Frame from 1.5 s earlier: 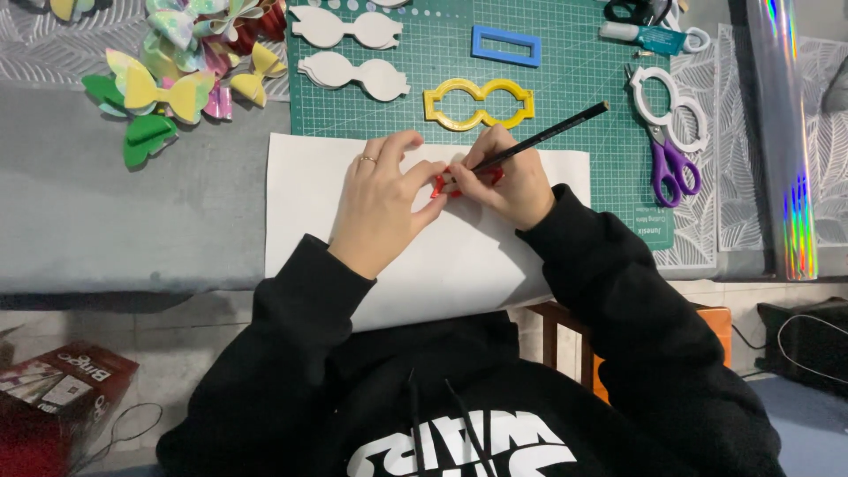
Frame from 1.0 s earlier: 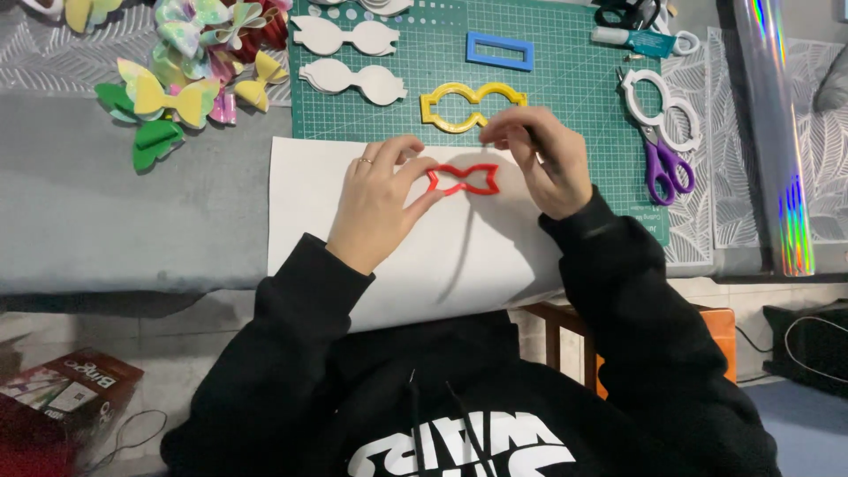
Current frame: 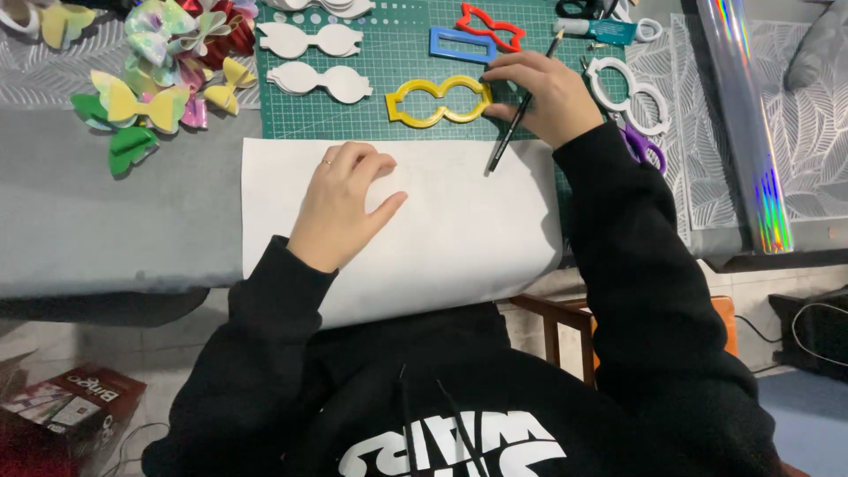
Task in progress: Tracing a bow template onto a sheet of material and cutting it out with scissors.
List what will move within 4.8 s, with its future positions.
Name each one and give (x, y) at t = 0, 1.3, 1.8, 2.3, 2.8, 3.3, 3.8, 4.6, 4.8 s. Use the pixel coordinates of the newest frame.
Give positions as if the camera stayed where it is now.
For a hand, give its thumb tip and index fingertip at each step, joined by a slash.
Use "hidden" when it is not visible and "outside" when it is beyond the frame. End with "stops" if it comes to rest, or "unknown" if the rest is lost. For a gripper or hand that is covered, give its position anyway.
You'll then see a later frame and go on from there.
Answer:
black pencil: (525, 102) (521, 207) (522, 207) (521, 202) (520, 202) (520, 202) (461, 172) (593, 125) (539, 142)
yellow bow template: (439, 102) (426, 199) (427, 197) (427, 191) (425, 194) (425, 195) (370, 161) (407, 167) (403, 167)
white sheet of material: (403, 232) (403, 232) (403, 232) (403, 232) (403, 232) (403, 232) (403, 232) (456, 224) (450, 230)
left hand: (400, 200)/(389, 171) (398, 226)/(383, 183) (399, 225)/(384, 184) (400, 217)/(383, 173) (402, 223)/(382, 182) (403, 223)/(383, 184) (380, 192)/(339, 145) (412, 207)/(377, 146) (400, 195)/(379, 148)
right hand: (488, 115)/(492, 73) (482, 216)/(481, 185) (483, 213)/(482, 182) (483, 203)/(481, 174) (479, 210)/(479, 180) (480, 210)/(479, 180) (426, 178)/(429, 148) (559, 128)/(581, 116) (501, 145)/(512, 117)

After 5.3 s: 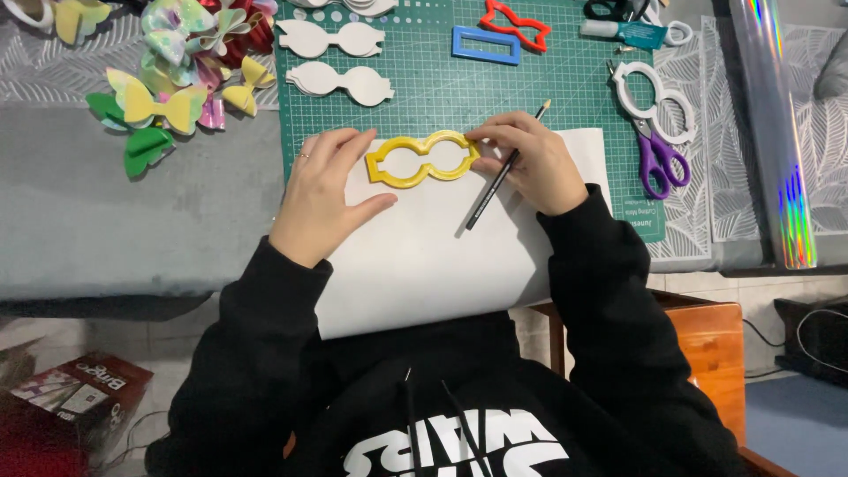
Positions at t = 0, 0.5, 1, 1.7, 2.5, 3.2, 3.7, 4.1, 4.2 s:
black pencil: (507, 166) (504, 165) (506, 164) (503, 164) (503, 165) (594, 127) (472, 111) (464, 133) (462, 136)
left hand: (390, 201)/(369, 134) (390, 188)/(368, 134) (389, 186)/(368, 139) (398, 182)/(381, 137) (403, 181)/(392, 136) (405, 180)/(397, 141) (403, 187)/(401, 146) stops
right hand: (472, 169)/(471, 139) (468, 170)/(468, 137) (467, 170)/(468, 137) (465, 168)/(466, 139) (466, 170)/(466, 139) (538, 115)/(517, 117) (413, 136)/(436, 127) (407, 142)/(430, 134) (407, 144)/(428, 135)

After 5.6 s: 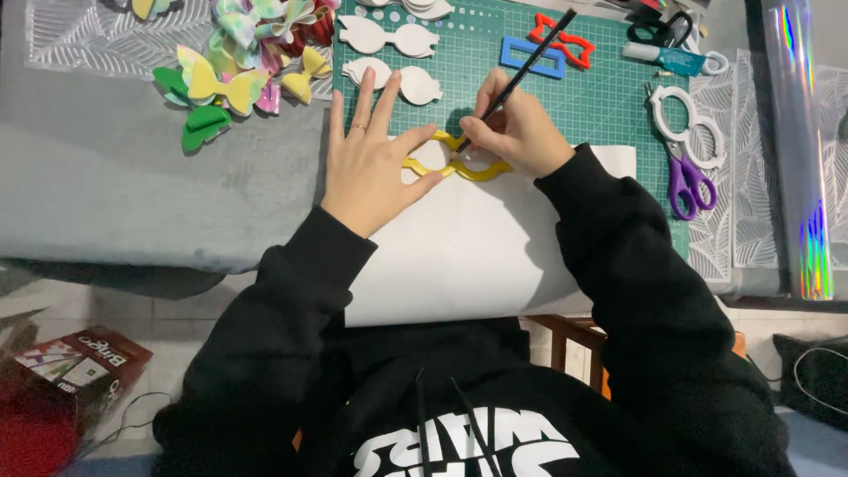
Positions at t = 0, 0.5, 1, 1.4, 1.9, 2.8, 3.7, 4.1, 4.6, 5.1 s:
black pencil: (514, 82) (522, 76) (503, 116) (505, 127) (520, 157) (565, 138) (543, 133) (543, 136) (557, 86) (564, 84)
right hand: (464, 124)/(483, 114) (472, 120)/(490, 111) (446, 132)/(465, 125) (444, 135)/(466, 126) (466, 149)/(487, 144) (507, 135)/(531, 131) (489, 140)/(510, 133) (487, 144)/(508, 138) (504, 125)/(523, 118) (510, 123)/(530, 115)

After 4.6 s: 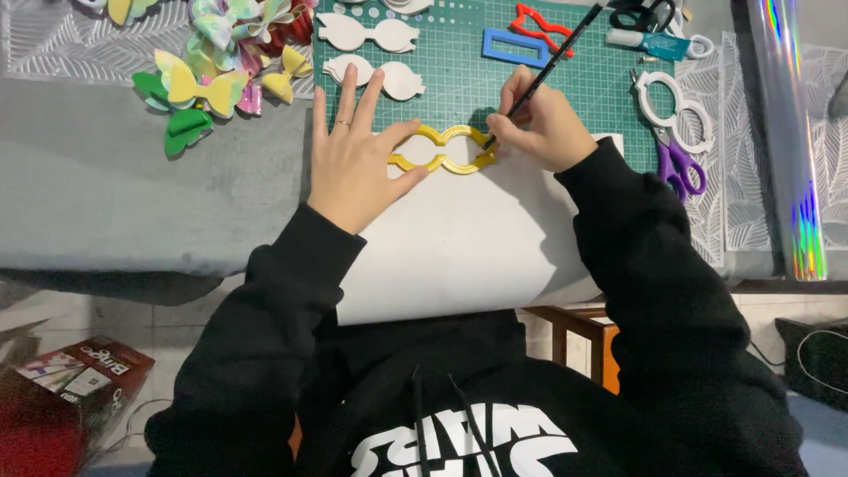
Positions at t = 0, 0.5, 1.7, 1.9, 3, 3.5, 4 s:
black pencil: (542, 77) (549, 75) (621, 126) (645, 124) (623, 285) (581, 277) (558, 236)
yellow bow template: (439, 150) (439, 148) (422, 253) (420, 254) (420, 255) (420, 252) (474, 206)
white sheet of material: (470, 228) (470, 228) (444, 225) (444, 228) (453, 230) stops
left hand: (422, 172)/(417, 130) (423, 173)/(416, 131) (404, 277)/(391, 228) (403, 273)/(387, 230) (404, 276)/(391, 232) (403, 276)/(392, 228) (454, 230)/(447, 167)
right hand: (490, 119)/(510, 111) (497, 117)/(517, 108) (617, 111)/(603, 108) (655, 112)/(634, 114) (600, 250)/(603, 236) (541, 262)/(547, 241) (513, 235)/(524, 204)

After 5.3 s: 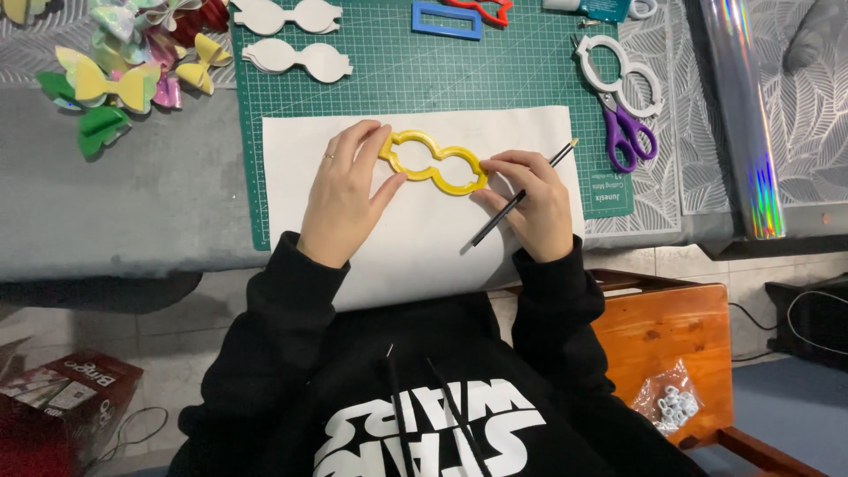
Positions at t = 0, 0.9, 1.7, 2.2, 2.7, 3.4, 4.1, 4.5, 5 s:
yellow bow template: (435, 163) (435, 170) (438, 166) (416, 181) (299, 174) (321, 181) (330, 169) stops
left hand: (402, 179)/(385, 129) (413, 191)/(385, 143) (409, 190)/(384, 140) (414, 206)/(393, 154) (337, 200)/(261, 188) (316, 256)/(326, 114) (341, 240)/(315, 102) (339, 234)/(313, 100) (366, 217)/(294, 145)

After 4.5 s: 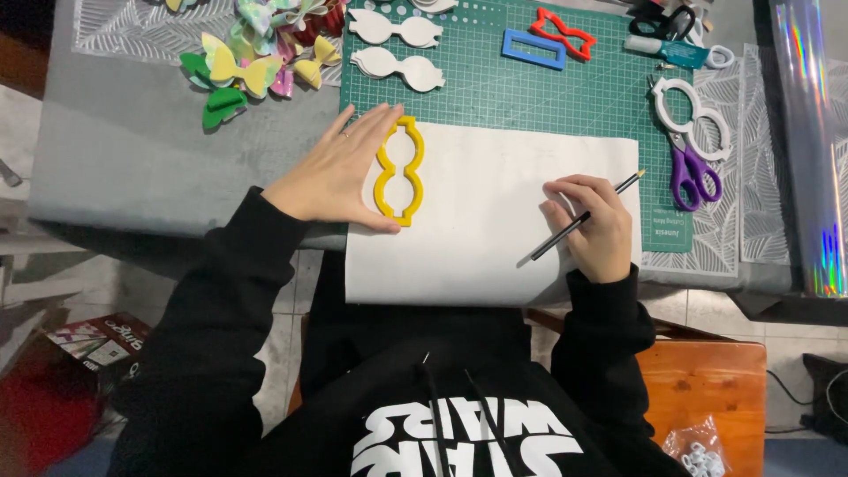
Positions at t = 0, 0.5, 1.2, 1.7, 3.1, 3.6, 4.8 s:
black pencil: (587, 215) (587, 215) (554, 183) (548, 176) (621, 217) (624, 204) (629, 196)
yellow bow template: (399, 171) (400, 168) (458, 173) (455, 161) (531, 195) (539, 180) (540, 176)
white sheet of material: (492, 217) (492, 217) (492, 217) (492, 217) (453, 168) (424, 163) (424, 163)
left hand: (399, 233)/(396, 107) (427, 221)/(378, 146) (433, 200)/(426, 124) (434, 193)/(419, 125) (378, 75)/(374, 59) (514, 202)/(504, 138) (512, 197)/(504, 154)
right hand: (545, 205)/(553, 187) (544, 203)/(553, 186) (506, 189)/(513, 160) (501, 180)/(508, 145) (580, 213)/(593, 185) (581, 201)/(590, 172) (583, 197)/(592, 167)

